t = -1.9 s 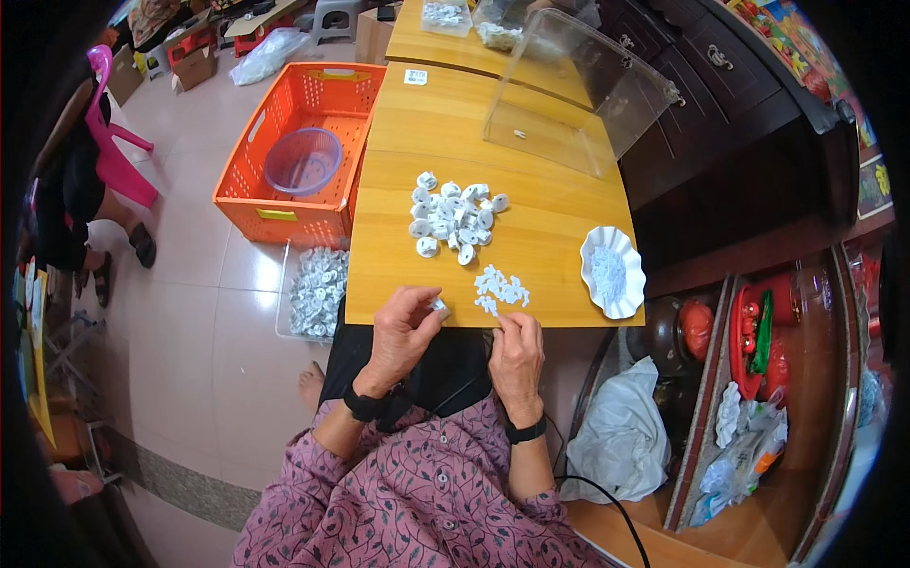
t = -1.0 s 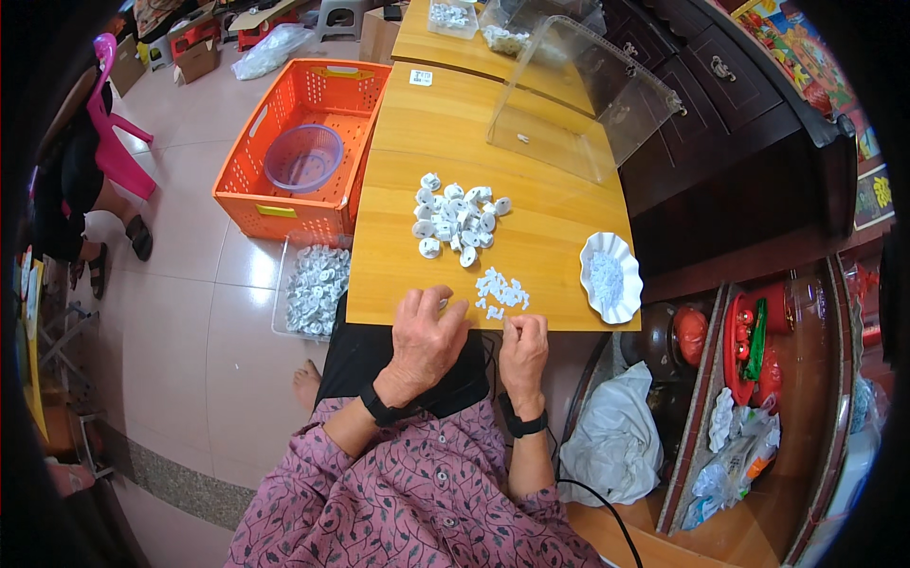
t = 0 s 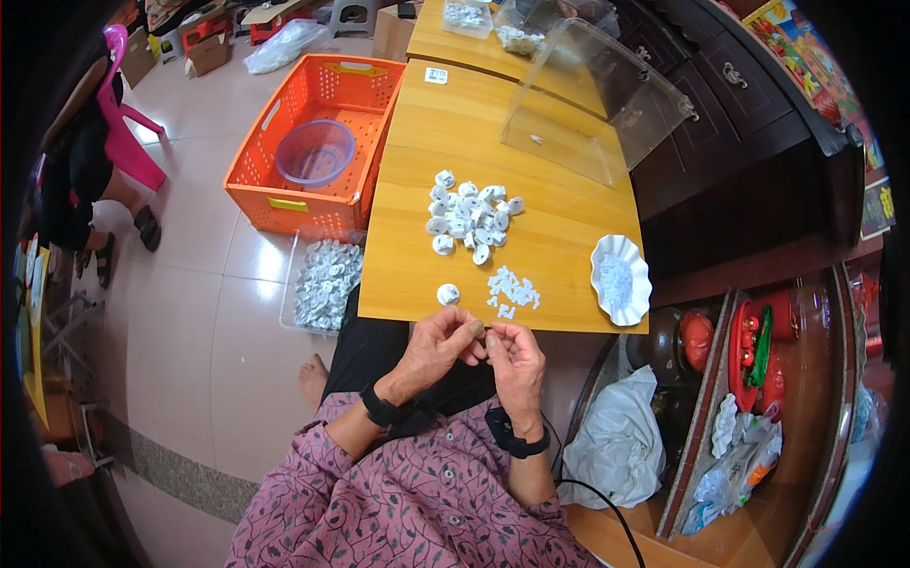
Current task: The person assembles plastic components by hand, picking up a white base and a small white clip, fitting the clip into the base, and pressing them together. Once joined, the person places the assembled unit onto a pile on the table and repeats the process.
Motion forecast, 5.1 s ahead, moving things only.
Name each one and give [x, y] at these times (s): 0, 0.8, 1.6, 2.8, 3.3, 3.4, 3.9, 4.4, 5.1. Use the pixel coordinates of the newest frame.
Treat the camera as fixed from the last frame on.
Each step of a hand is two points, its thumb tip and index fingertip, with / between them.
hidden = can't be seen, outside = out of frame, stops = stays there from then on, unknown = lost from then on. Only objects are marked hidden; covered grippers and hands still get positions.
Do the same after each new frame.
round white plastic base: [448, 294] [448, 294] [454, 294] [464, 320] [464, 321] [463, 322] stops
left hand: [476, 324]/[479, 330] [474, 337]/[478, 332] [451, 301]/[451, 277] [447, 318]/[464, 303] [448, 321]/[463, 306] stops
right hand: [490, 336]/[491, 330] [485, 336]/[488, 338] [487, 341]/[493, 342] [480, 333]/[488, 330] [479, 334]/[488, 330] [479, 334]/[486, 330] [472, 336]/[481, 332] [470, 333]/[478, 328] [466, 331]/[472, 330]

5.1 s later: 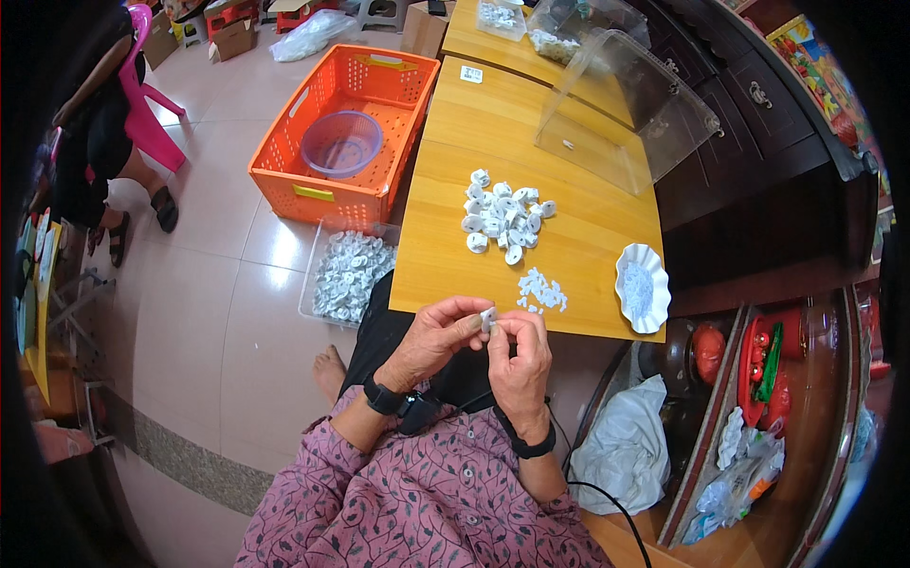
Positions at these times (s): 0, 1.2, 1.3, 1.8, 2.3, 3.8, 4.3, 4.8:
left hand: [474, 318]/[488, 307] [476, 324]/[488, 309] [477, 325]/[489, 310] [469, 319]/[483, 305] [468, 317]/[482, 303] [465, 311]/[473, 296] [483, 318]/[488, 312] [481, 318]/[485, 314]
right hand: [497, 330]/[503, 328] [497, 328]/[501, 331] [497, 329]/[501, 332] [494, 327]/[499, 330] [493, 326]/[497, 327] [516, 311]/[521, 308] [505, 316]/[514, 305] [512, 317]/[511, 309]

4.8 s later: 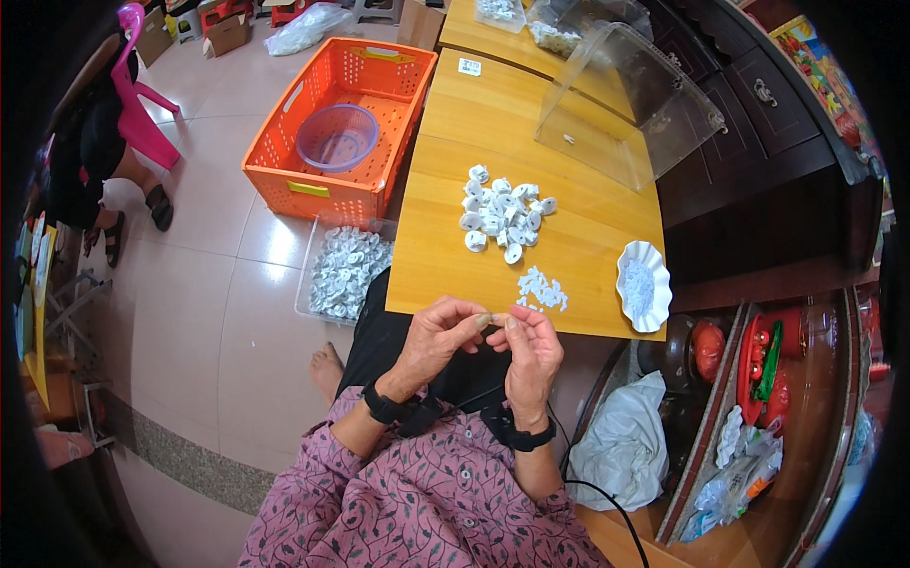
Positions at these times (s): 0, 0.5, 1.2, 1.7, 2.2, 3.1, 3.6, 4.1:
round white plastic base: [478, 317] [481, 320] [478, 317] [479, 319] [480, 322] [478, 319] [477, 317] [393, 276]
left hand: [479, 318]/[484, 315] [474, 315]/[484, 309] [460, 310]/[478, 296] [460, 315]/[475, 301] [465, 320]/[480, 305] [461, 316]/[477, 302] [462, 314]/[475, 301] [382, 272]/[390, 260]
right hand: [511, 318]/[510, 309] [499, 325]/[501, 329] [492, 330]/[498, 335] [488, 329]/[495, 333] [483, 330]/[494, 332] [485, 328]/[488, 331] [483, 326]/[486, 330] [498, 325]/[498, 327]

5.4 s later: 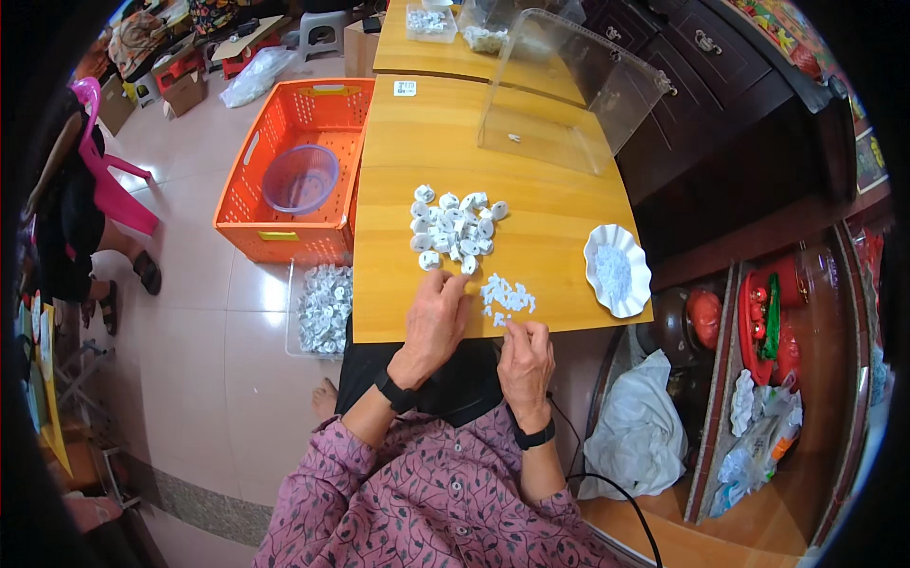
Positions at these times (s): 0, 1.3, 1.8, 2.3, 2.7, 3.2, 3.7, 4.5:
round white plastic base: hidden [447, 307] [440, 309] [433, 310] [439, 310] [453, 329] [448, 333] [446, 333]
small white plastic clip: hidden [492, 322] [493, 330] [492, 331] [491, 332] [474, 335] [472, 338] [464, 341]
left hand: [466, 298]/[466, 282] [450, 321]/[445, 298] [443, 320]/[439, 298] [437, 318]/[435, 295] [440, 321]/[433, 296] [440, 333]/[450, 312] [444, 341]/[450, 312] [429, 333]/[441, 318]
right hand: [511, 337]/[512, 322] [491, 339]/[493, 329] [494, 336]/[496, 331] [492, 340]/[493, 335] [496, 329]/[495, 327] [479, 339]/[479, 332] [477, 341]/[481, 328] [469, 345]/[480, 326]

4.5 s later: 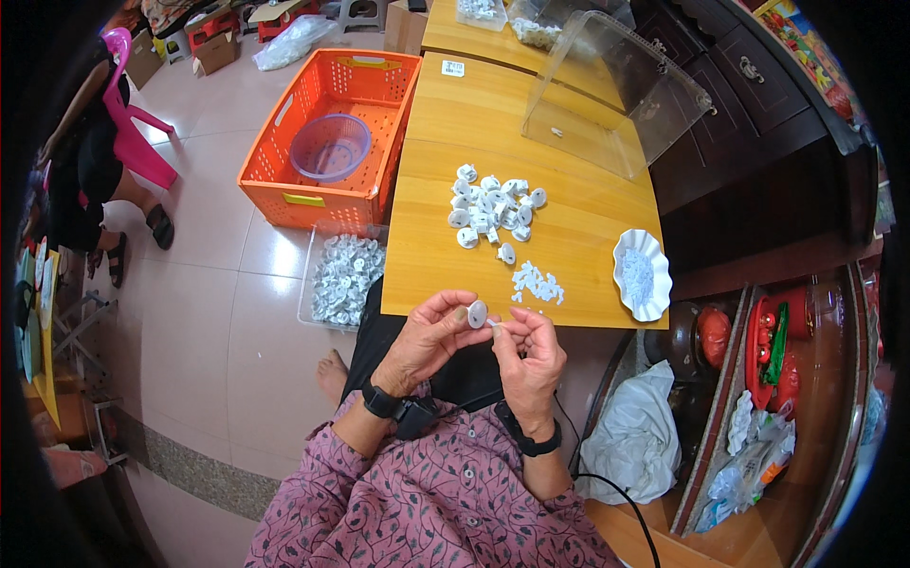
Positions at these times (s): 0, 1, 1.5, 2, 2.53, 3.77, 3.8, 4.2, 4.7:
round white plastic base: [476, 314] [476, 320] [474, 322] [475, 324] [476, 328] [372, 278] [363, 271] hidden hidden
left hand: [459, 312]/[473, 298] [459, 322]/[473, 303] [456, 320]/[471, 307] [458, 324]/[471, 308] [466, 330]/[476, 317] [366, 279]/[371, 265] [348, 272]/[353, 260] [315, 254]/[313, 256] [493, 265]/[487, 251]
right hand: [498, 329]/[511, 311] [490, 326]/[504, 308] [487, 327]/[500, 308] [486, 328]/[496, 309] [485, 328]/[492, 310] [522, 326]/[527, 330] [529, 327]/[534, 330] [539, 325]/[543, 325] [542, 329]/[544, 325]

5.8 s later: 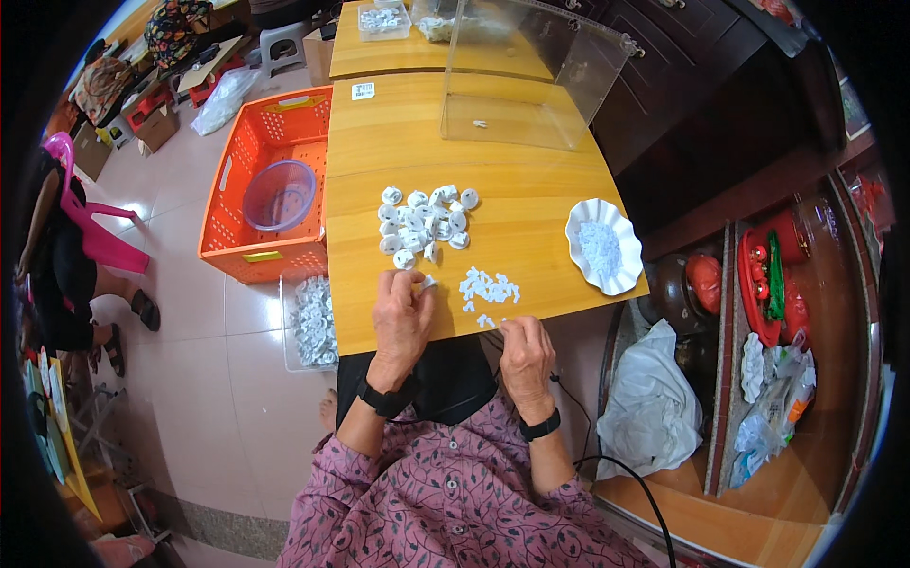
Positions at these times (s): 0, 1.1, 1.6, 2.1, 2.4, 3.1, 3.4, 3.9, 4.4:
round white plastic base: [427, 283] [456, 333] [456, 337] [455, 339] [454, 337] [452, 342] stops
small white plastic clip: [499, 325] [468, 339] [465, 339] [464, 340] hidden hidden hidden hidden hidden
left hand: [429, 287]/[420, 277] [445, 340]/[452, 318] [443, 341]/[452, 321] [443, 342]/[453, 322] [444, 342]/[454, 323] [443, 342]/[452, 325] [443, 345]/[452, 328] [445, 345]/[453, 326] [437, 343]/[449, 326]
right hand: [506, 329]/[507, 326] [471, 338]/[475, 337] [466, 339]/[474, 339] [465, 341]/[471, 340] [465, 342]/[470, 342] [460, 343]/[466, 346] stops

